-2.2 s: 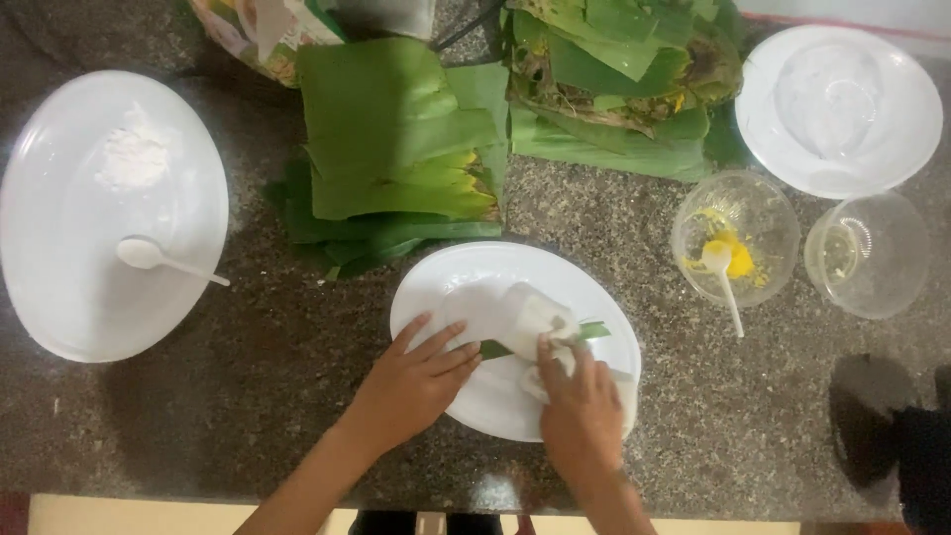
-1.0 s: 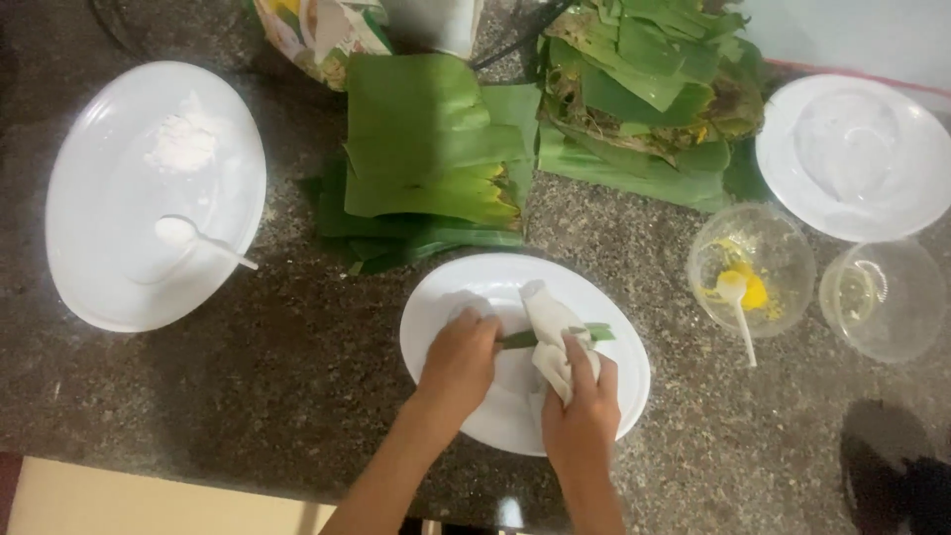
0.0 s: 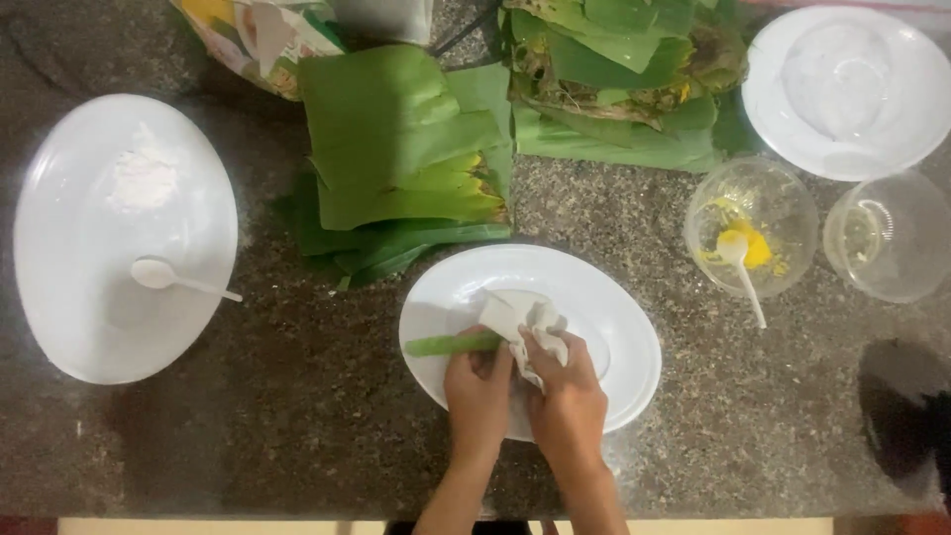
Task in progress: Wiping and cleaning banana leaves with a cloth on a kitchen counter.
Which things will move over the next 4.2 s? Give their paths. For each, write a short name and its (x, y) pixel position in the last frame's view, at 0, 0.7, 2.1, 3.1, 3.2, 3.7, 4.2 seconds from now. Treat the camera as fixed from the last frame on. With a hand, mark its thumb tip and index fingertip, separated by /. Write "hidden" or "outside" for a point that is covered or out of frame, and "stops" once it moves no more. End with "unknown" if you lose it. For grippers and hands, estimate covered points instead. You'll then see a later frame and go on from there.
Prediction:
white cloth: (525, 327) (556, 320) (609, 351) (575, 305) (554, 309) (594, 292) (562, 304)
long narrow banana leaf strip: (464, 343) (488, 340) (482, 330) (530, 330) (526, 330) (536, 322) (523, 325)
left hand: (503, 342)/(502, 333) (473, 344)/(466, 332) (450, 339)/(449, 329) (479, 357)/(516, 354) (480, 356)/(518, 354) (479, 360)/(506, 359) (459, 366)/(504, 359)
right hand: (542, 383)/(522, 332) (570, 378)/(560, 324) (575, 373)/(600, 320) (579, 351)/(560, 307) (566, 356)/(542, 316) (588, 330)/(586, 285) (572, 335)/(557, 319)

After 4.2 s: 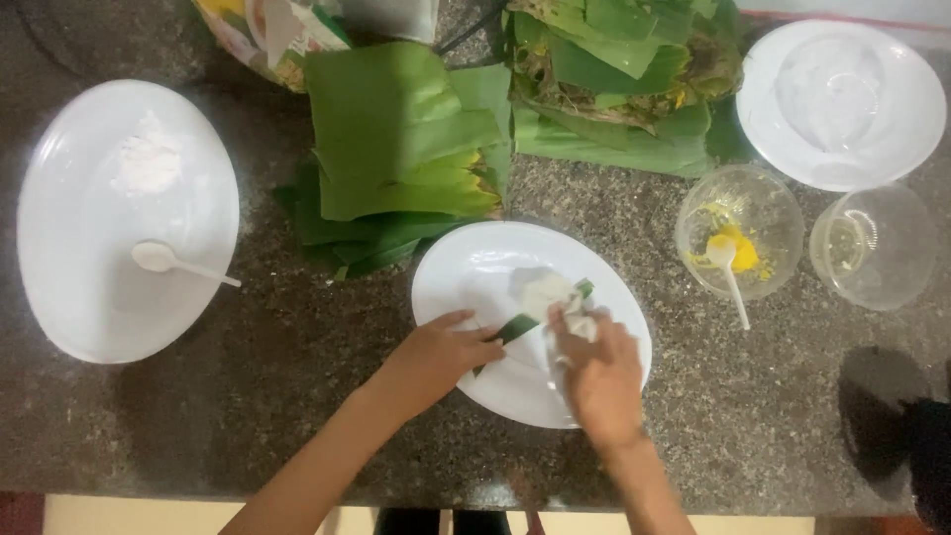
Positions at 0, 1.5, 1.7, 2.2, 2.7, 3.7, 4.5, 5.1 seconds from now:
white cloth: (559, 306) (524, 320) (569, 327) (574, 328) (682, 334) (572, 323) (565, 314) (651, 332)
long narrow banana leaf strip: (520, 325) (484, 307) (505, 319) (386, 309) (561, 327) (522, 298) (494, 308) (568, 305)
left hand: (456, 364)/(501, 357) (488, 300)/(482, 291) (482, 305)/(470, 299) (363, 305)/(339, 296) (513, 294)/(513, 289) (509, 290)/(497, 275) (453, 308)/(437, 295) (511, 374)/(531, 350)
right hand: (568, 336)/(554, 321) (542, 375)/(516, 322) (578, 381)/(551, 327) (578, 374)/(555, 328) (687, 386)/(673, 342) (574, 361)/(578, 330) (559, 363)/(542, 301) (646, 376)/(653, 316)

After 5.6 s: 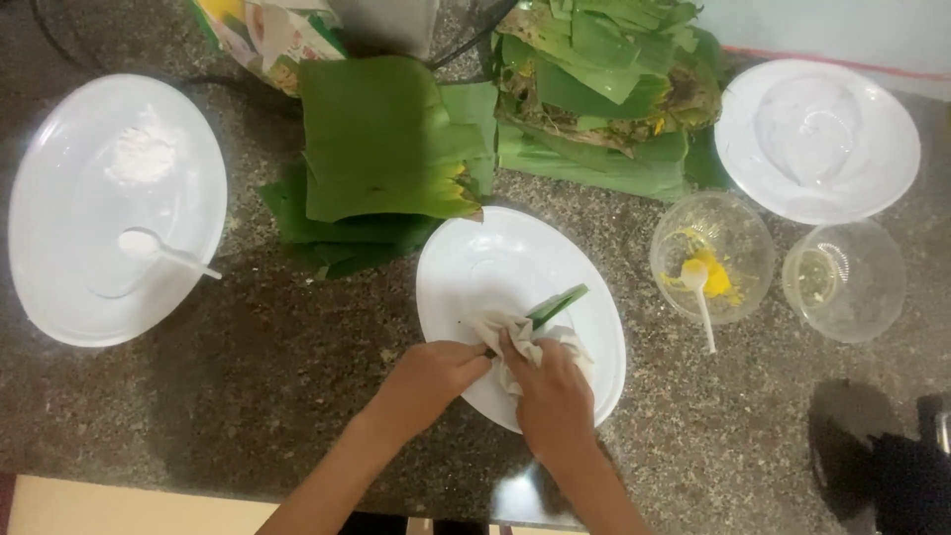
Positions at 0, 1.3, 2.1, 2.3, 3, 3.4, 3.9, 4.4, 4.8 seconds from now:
white cloth: (517, 345) (501, 307) (498, 312) (493, 311) (498, 306) (497, 306) (495, 307) (503, 303) (616, 329)
long narrow banana leaf strip: (547, 311) (386, 188) stops
short tapered banana leaf piece: hidden hidden hidden hidden hidden hidden outside (519, 152) (505, 324)
wide banana leaf piece with brown tip: hidden hidden hidden outside outside (626, 3) hidden hidden hidden
left hand: (472, 373)/(476, 375) (345, 173)/(352, 157) (577, 111)/(599, 88) (577, 117)/(597, 88) outside/(624, 5) (594, 45)/(611, 32) (637, 4)/(625, 26) (511, 170)/(500, 145) (491, 327)/(488, 320)
right hand: (530, 390)/(504, 337) (490, 335)/(480, 289) (476, 343)/(477, 298) (474, 348)/(475, 298) (466, 334)/(478, 296) (473, 337)/(479, 298) (465, 333)/(480, 298) (493, 343)/(487, 295) (598, 354)/(601, 322)

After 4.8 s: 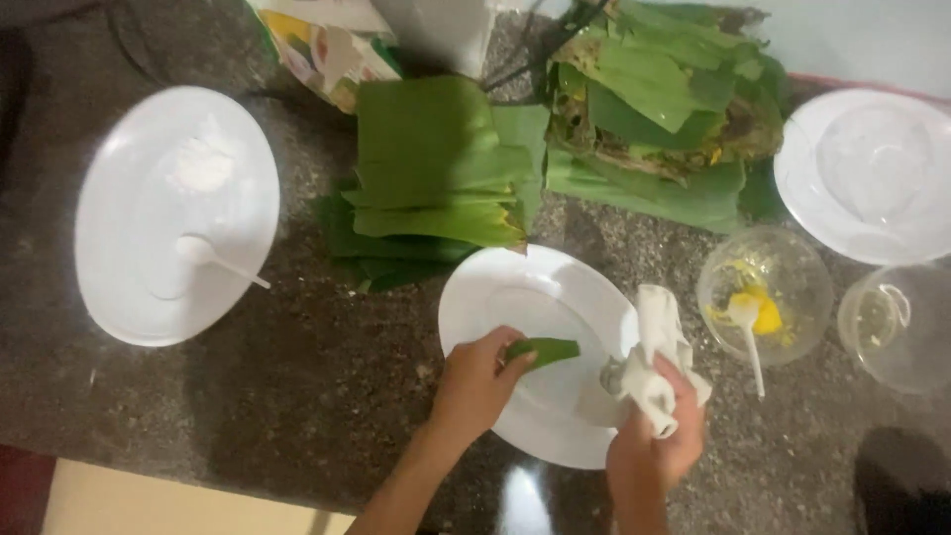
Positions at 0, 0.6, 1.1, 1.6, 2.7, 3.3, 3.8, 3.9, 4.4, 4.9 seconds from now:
white cloth: (657, 366) (588, 348) (600, 357) (707, 388) (536, 344) (558, 317) (530, 321) (525, 328) (528, 330) (519, 336)
short tapered banana leaf piece: (542, 351) (533, 351) (536, 348) (552, 353) hidden (515, 399) hidden hidden hidden hidden
left hand: (529, 354)/(525, 346) (523, 360)/(506, 345) (521, 356)/(516, 353) (532, 350)/(550, 344) (517, 438)/(531, 396) (486, 402)/(495, 380) (433, 178)/(420, 138) (497, 171)/(495, 130) (653, 54)/(662, 12) (669, 59)/(677, 19)
right hand: (637, 389)/(641, 357) (567, 417)/(570, 353) (606, 424)/(583, 356) (694, 430)/(706, 403) (549, 391)/(539, 355) (563, 363)/(560, 330) (532, 365)/(538, 332) (529, 366)/(535, 337) (534, 363)/(542, 334) (525, 373)/(533, 342)

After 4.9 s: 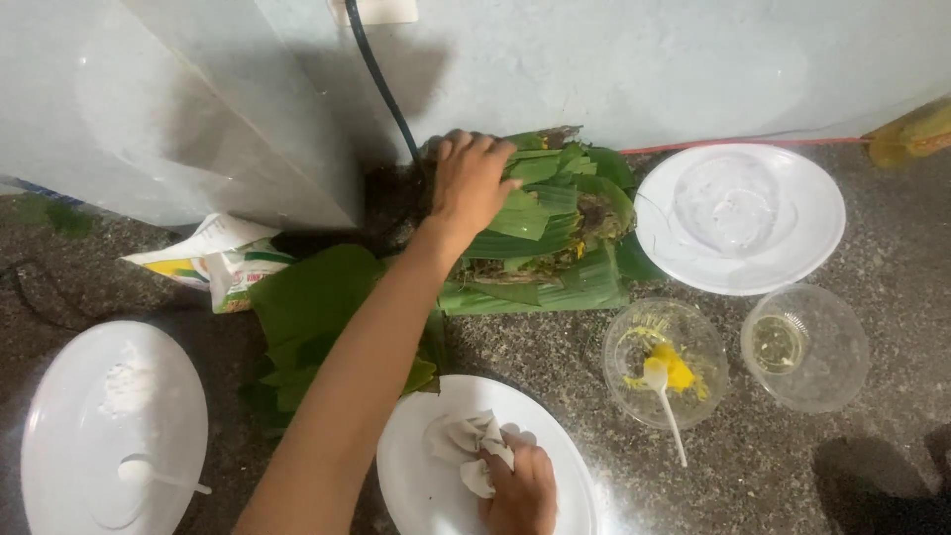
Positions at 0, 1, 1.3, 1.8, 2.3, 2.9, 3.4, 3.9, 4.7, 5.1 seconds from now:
white cloth: (473, 446) (475, 444) (475, 448) (472, 440) (487, 459) (489, 454) (493, 455) (491, 443) (507, 458) (512, 493)
wide banana leaf piece with brown tip: (526, 160) (583, 134) (487, 188) (466, 256) (526, 211) stops
short dark banana leaf strip: hidden hidden hidden (550, 335) (550, 335) (538, 318) (542, 321) (436, 472) (465, 486) (491, 476)
left hand: (516, 179)/(512, 146) (597, 100)/(624, 59) (426, 167)/(422, 125) (376, 296)/(361, 289) (514, 285)/(504, 267) (525, 342)/(525, 324) (516, 340)/(525, 322) (423, 489)/(431, 462) (445, 486)/(438, 488) (451, 490)/(440, 486)
right hand: (488, 481)/(486, 448) (483, 475)/(487, 446) (481, 473)/(486, 446) (497, 480)/(489, 445) (485, 474)/(483, 450) (494, 479)/(487, 449) (494, 476)/(490, 454) (493, 475)/(500, 459) (514, 530)/(494, 489) outside/(461, 519)

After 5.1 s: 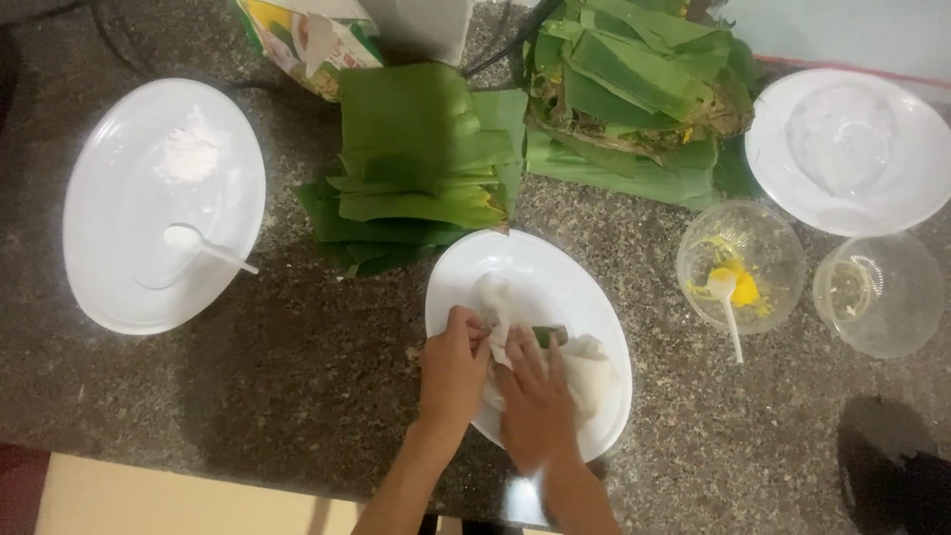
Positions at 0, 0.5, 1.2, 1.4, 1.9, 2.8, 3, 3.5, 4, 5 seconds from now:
white cloth: (550, 357) (585, 345) (624, 348) (622, 355) (517, 336) (568, 322) (529, 330) (564, 337) (609, 301) (549, 336)
short dark banana leaf strip: (532, 337) (502, 327) (548, 371) (545, 370) (544, 318) (517, 330) (548, 313) (503, 343) (531, 332) (544, 315)
left hand: (491, 338)/(481, 332) (472, 341)/(461, 326) (509, 373)/(528, 352) (501, 375)/(537, 352) (480, 375)/(492, 348) (481, 393)/(499, 342) (481, 406)/(496, 351) (476, 400)/(500, 345) (490, 346)/(499, 344) (492, 335)/(485, 345)
right hand: (530, 394)/(494, 368) (562, 381)/(547, 357) (633, 397)/(632, 358) (627, 413)/(627, 360) (525, 386)/(502, 356) (553, 366)/(538, 339) (513, 376)/(496, 340) (536, 376)/(519, 339) (599, 358)/(608, 312) (529, 378)/(504, 352)

